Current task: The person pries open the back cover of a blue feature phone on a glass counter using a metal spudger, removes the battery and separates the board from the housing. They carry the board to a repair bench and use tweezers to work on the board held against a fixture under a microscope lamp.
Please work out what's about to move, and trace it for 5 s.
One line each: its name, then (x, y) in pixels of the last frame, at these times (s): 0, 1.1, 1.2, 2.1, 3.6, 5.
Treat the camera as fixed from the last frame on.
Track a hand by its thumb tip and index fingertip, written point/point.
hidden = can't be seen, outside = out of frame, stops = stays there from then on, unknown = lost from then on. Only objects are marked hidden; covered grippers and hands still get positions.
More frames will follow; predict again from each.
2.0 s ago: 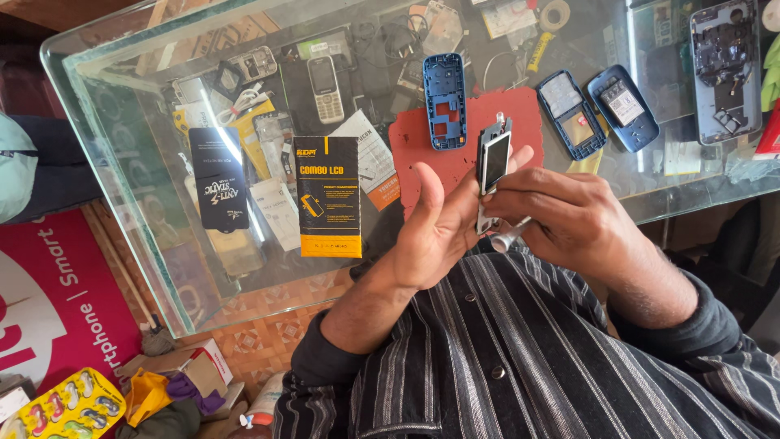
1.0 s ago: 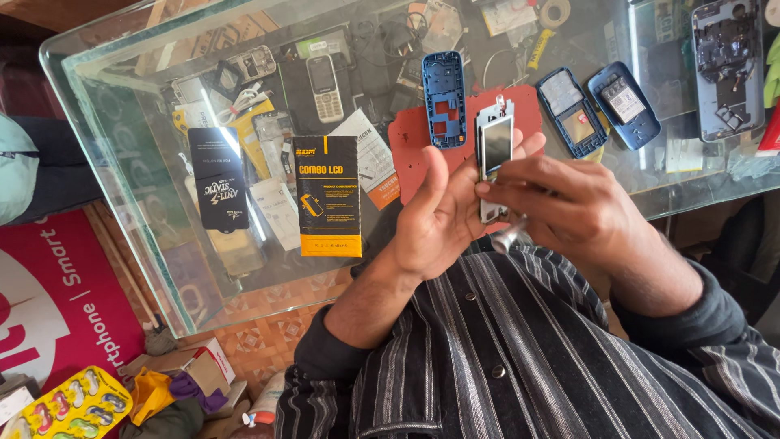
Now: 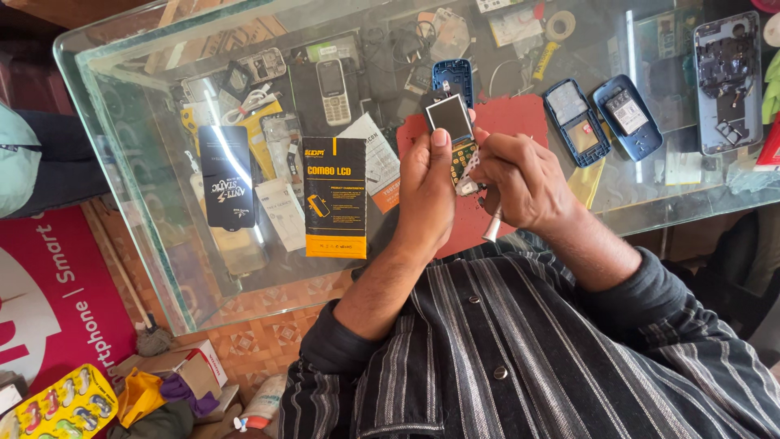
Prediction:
phone circuit board with screen: (455, 137) (396, 159) (403, 163) (437, 155) (235, 373) outside
metal spudger: (494, 226) (606, 181) (602, 178) (606, 117) hidden hidden
left hand: (439, 129)/(471, 117) (395, 156)/(411, 155) (403, 161)/(419, 159) (440, 157)/(443, 142) (237, 379)/(231, 369) outside/(3, 273)
right hand: (477, 174)/(480, 162) (593, 186)/(600, 181) (583, 180)/(600, 176) (609, 127)/(616, 119) (249, 374)/(249, 366) outside/(12, 241)

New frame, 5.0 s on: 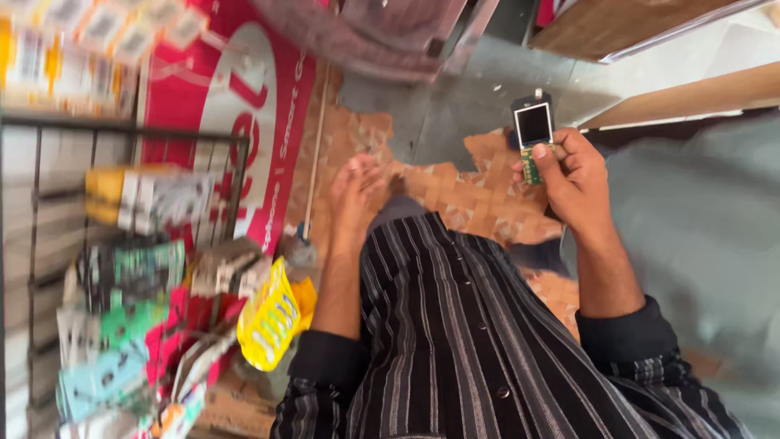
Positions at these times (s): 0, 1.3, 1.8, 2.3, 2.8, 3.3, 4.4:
phone circuit board with screen: (534, 137) outside outside outside stops
brown plastic chair: (372, 37) (386, 88) outside hidden hidden hidden outside
left hand: (354, 154)/(368, 146) (336, 180)/(276, 197) outside outside outside outside/(327, 22) outside
right hand: (539, 148)/(535, 147) outside outside outside outside (482, 96)/(480, 121) outside

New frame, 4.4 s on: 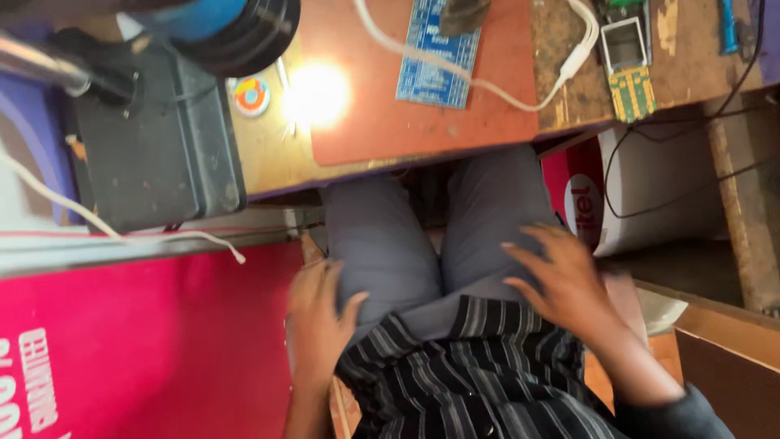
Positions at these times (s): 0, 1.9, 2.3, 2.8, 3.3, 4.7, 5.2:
phone circuit board with screen: (626, 63) (626, 63) (626, 63) (626, 63) (650, 76) (455, 110) (455, 110)
blue battery activation board: (440, 46) (363, 54) (306, 88) (274, 82) stops
white multi-head charging cable: (575, 59) (498, 98) (457, 9) outside stops
left hand: (357, 296)/(336, 274) (400, 102)/(347, 82) (337, 93)/(280, 86) (382, 147)/(352, 125) (439, 148)/(433, 132) (356, 176)/(353, 162) (432, 169)/(422, 145)
right hand: (514, 280)/(518, 251) (343, 1)/outside (445, 112)/(462, 101) (612, 63)/(673, 57) (674, 98)/(673, 98) (519, 133)/(536, 99) unknown

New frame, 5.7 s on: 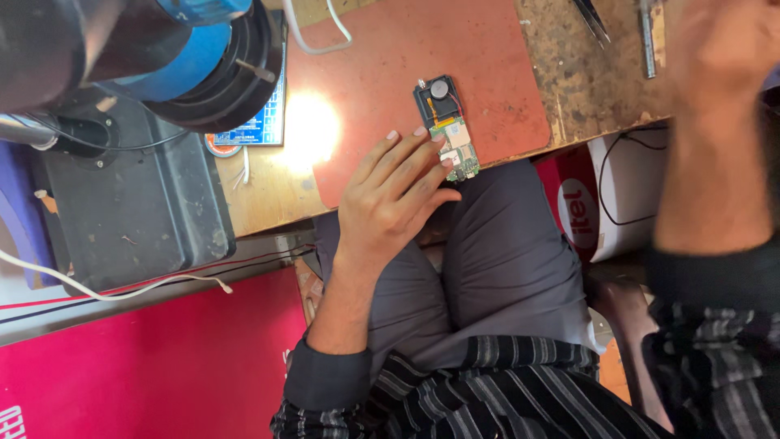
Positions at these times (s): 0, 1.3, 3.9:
left hand: (452, 188)/(444, 162) (458, 182)/(444, 163) (455, 190)/(451, 184)
right hand: outside/(681, 2) (616, 89)/(531, 164) (504, 113)/(490, 50)

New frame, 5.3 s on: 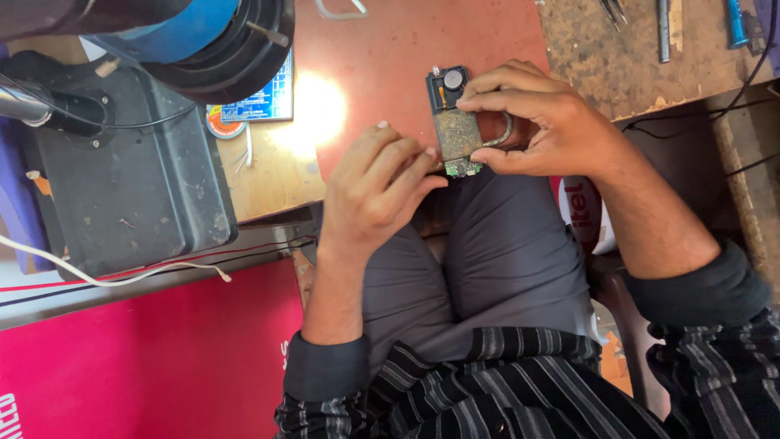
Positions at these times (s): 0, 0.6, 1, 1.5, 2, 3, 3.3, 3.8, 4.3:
rusty padlock: (463, 132) (471, 135) (476, 128) (478, 129) (474, 114) (466, 135) (466, 133) (463, 134) (459, 132)
left hand: (434, 176)/(426, 151) (429, 172)/(418, 155) (422, 163)/(413, 150) (439, 183)/(430, 164) (452, 178)/(450, 159) (444, 179)/(449, 168) (450, 177)/(446, 171) (453, 176)/(442, 172) (450, 176)/(439, 172)
right hand: (480, 158)/(462, 106) (494, 153)/(475, 105) (496, 146)/(477, 99) (498, 146)/(480, 101) (493, 127)/(476, 86) (483, 156)/(468, 106) (484, 157)/(464, 101) (483, 156)/(466, 106) (495, 110)/(488, 71)

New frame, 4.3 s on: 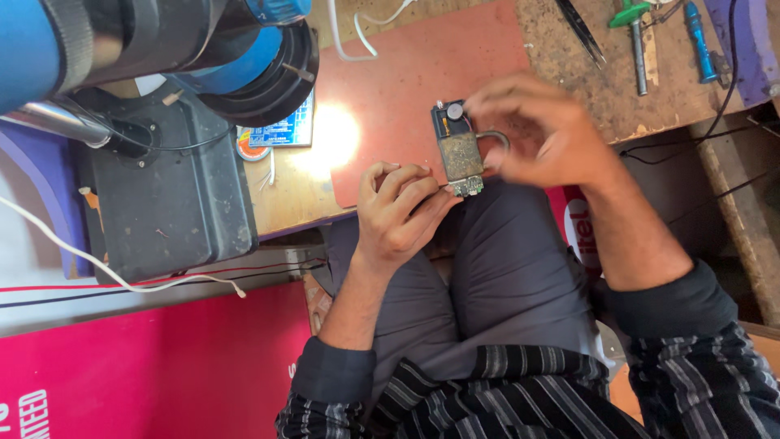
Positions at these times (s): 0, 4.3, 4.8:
black tweezers: (580, 30) (516, 228) (551, 147)
right hand: (496, 136)/(488, 101) (522, 237)/(503, 224) (499, 152)/(524, 111)

